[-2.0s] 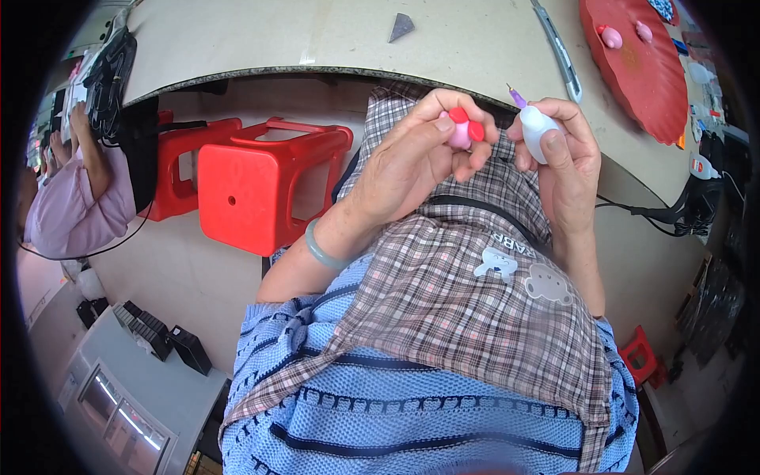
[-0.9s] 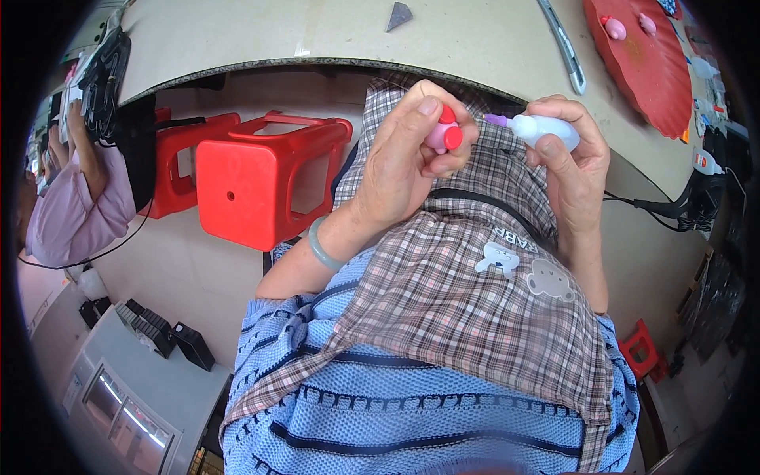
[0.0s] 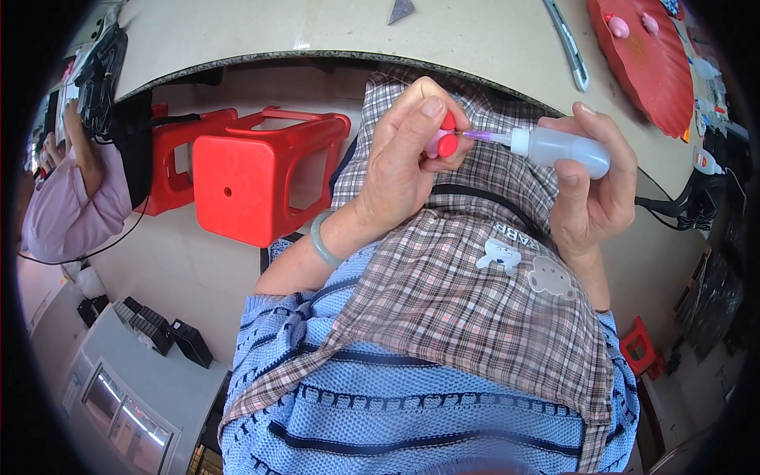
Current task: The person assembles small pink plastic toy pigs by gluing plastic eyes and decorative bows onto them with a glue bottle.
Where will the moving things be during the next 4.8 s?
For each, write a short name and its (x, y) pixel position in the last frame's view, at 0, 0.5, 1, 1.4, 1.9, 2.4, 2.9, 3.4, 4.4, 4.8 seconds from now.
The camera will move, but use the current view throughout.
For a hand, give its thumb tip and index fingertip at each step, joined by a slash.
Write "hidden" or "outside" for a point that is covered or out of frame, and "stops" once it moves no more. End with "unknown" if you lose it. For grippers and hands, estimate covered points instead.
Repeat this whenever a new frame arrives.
pink toy figure with red feet: (442, 139) (443, 141) (444, 140) (444, 139) (444, 138) (445, 138) (446, 138) (448, 136) (451, 117) (453, 117)
white glue bottle with purple nozzle: (558, 150) (550, 157) (548, 155) (545, 156) (543, 156) (547, 160) (543, 157) (538, 157) (535, 145) (538, 144)
right hand: (550, 162)/(582, 105) (531, 170)/(573, 117) (526, 167)/(572, 115) (520, 170)/(567, 117) (514, 174)/(565, 122) (517, 177)/(570, 125) (516, 177)/(565, 123) (509, 174)/(559, 123) (508, 161)/(552, 116) (512, 158)/(556, 115)

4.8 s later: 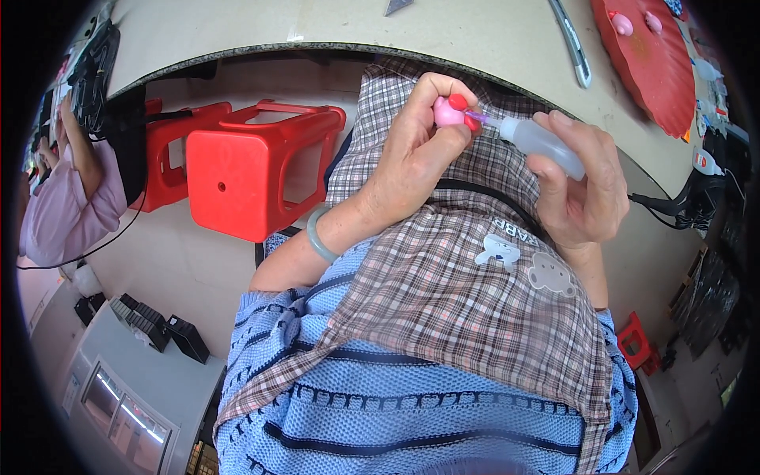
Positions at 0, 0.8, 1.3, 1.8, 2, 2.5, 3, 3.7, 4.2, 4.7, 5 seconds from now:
pink toy figure with red feet: (452, 113) (457, 123) (457, 123) (459, 123) (453, 119) (442, 104) (472, 109) (471, 104) (479, 109) (484, 124) (485, 134)
white glue bottle with purple nozzle: (541, 144) (544, 152) (537, 151) (533, 148) (543, 148) (567, 148) (555, 45) (519, 21) stops
left hand: (459, 129)/(472, 101) (440, 96)/(473, 110) (443, 95)/(472, 110) (447, 95)/(473, 110) (433, 92)/(469, 106) (441, 113)/(462, 88) (454, 101)/(480, 69) (461, 111)/(478, 66) (477, 128)/(483, 87) (481, 137)/(490, 104) (482, 147)/(491, 118)

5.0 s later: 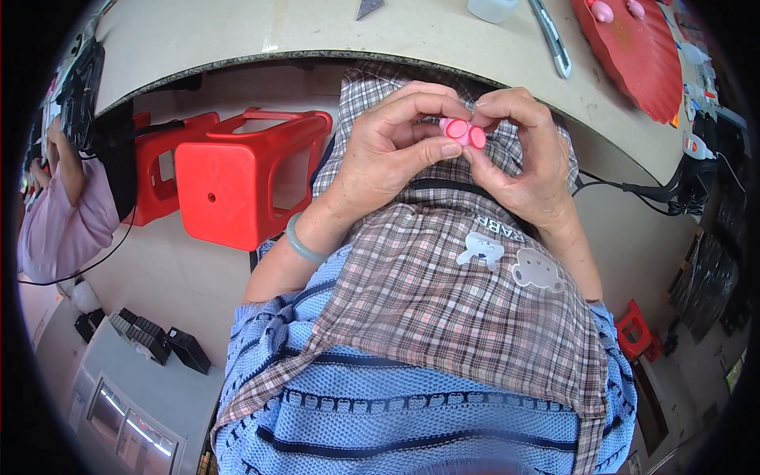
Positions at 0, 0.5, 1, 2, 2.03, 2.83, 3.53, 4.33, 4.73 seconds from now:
left hand: (460, 145)/(467, 115) (460, 158)/(468, 130) (461, 151)/(465, 124) (457, 131)/(459, 102) (456, 129)/(457, 100) (464, 154)/(454, 107) (467, 157)/(455, 116) (462, 154)/(451, 121) (465, 163)/(457, 124)
right hand: (467, 146)/(481, 104) (465, 156)/(474, 108) (467, 152)/(471, 107) (462, 151)/(461, 115) (460, 152)/(460, 114) (454, 151)/(463, 111) (456, 147)/(465, 109) (454, 145)/(463, 109) (453, 151)/(462, 115)

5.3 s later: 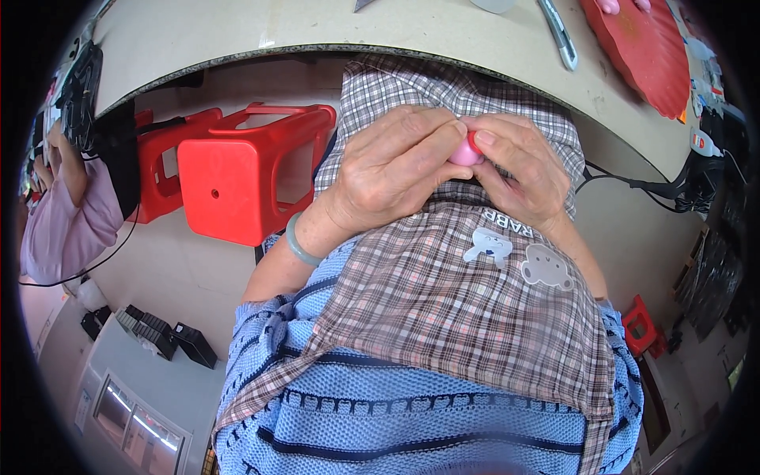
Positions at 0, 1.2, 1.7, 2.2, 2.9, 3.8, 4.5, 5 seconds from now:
pink toy figure with red feet: (467, 148) (468, 144) (466, 141) (465, 141) (460, 134) (456, 123) (451, 117) (449, 125)
left hand: (469, 169)/(467, 127) (474, 163)/(469, 121) (471, 161)/(467, 122) (471, 158)/(464, 122) (468, 152)/(456, 116) (466, 149)/(446, 100) (446, 133)/(444, 83) (444, 140)/(444, 76)
right hand: (457, 156)/(472, 131) (463, 147)/(476, 127) (464, 145)/(474, 126) (463, 143)/(474, 125) (457, 144)/(472, 119) (452, 141)/(470, 101) (479, 137)/(517, 63) unknown

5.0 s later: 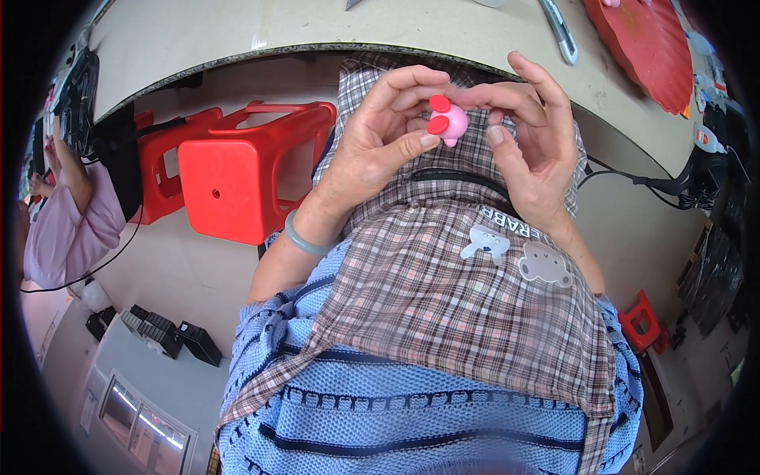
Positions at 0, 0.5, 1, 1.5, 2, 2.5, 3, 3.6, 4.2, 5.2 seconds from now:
pink toy figure with red feet: (446, 121) (447, 111) (442, 108) (419, 103) (439, 106) (439, 102) (434, 98) (432, 106) (436, 107) (446, 115)
grey-blue utility knife: (559, 27) (559, 27) (559, 27) (549, 35) (565, 72) (500, 115) (552, 77) (533, 16) (556, 8) (562, 23)
left hand: (441, 137)/(440, 72) (442, 129)/(439, 64) (432, 124)/(433, 80) (411, 115)/(429, 70) (429, 116)/(449, 76) (436, 115)/(446, 68) (438, 120)/(442, 66) (432, 123)/(434, 75) (436, 118)/(432, 71) (444, 127)/(446, 88)

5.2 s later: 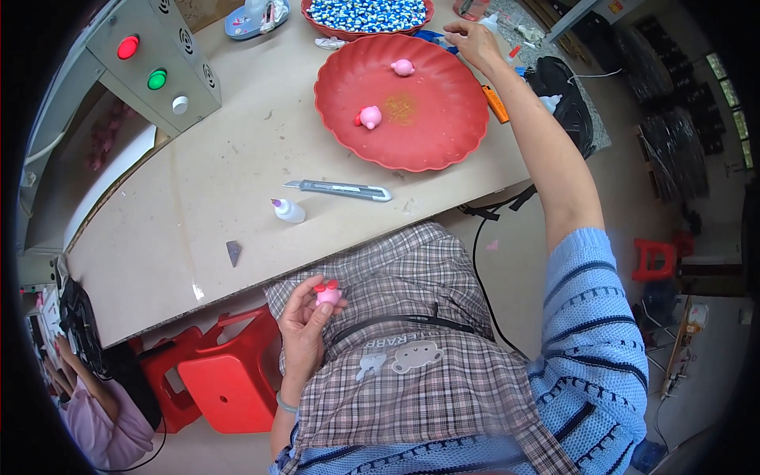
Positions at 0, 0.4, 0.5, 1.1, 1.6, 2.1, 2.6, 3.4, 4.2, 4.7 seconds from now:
pink toy figure with red feet: (328, 294) (329, 295) (330, 296) (329, 296) (328, 292) (332, 297) (340, 298) stops
blue cloth scrap: (433, 39) (423, 36) (420, 31) (442, 21) (366, 292) (358, 316) (358, 313) (358, 304) (357, 306) (357, 299)
left hand: (330, 303)/(320, 276) (330, 302)/(321, 276) (332, 303)/(323, 276) (331, 305)/(323, 279) (330, 305)/(321, 273) (341, 310)/(325, 278) (341, 306)/(336, 285) (346, 305)/(333, 283) (346, 305)/(336, 286) (351, 308)/(339, 280)
right hand: (448, 35)/(445, 26) (430, 36)/(435, 32) (426, 33)/(431, 29) (471, 15)/(477, 11) (392, 246)/(383, 235) (354, 298)/(349, 283) (351, 296)/(350, 284) (356, 293)/(352, 286) (353, 289)/(360, 282) (363, 280)/(367, 258)

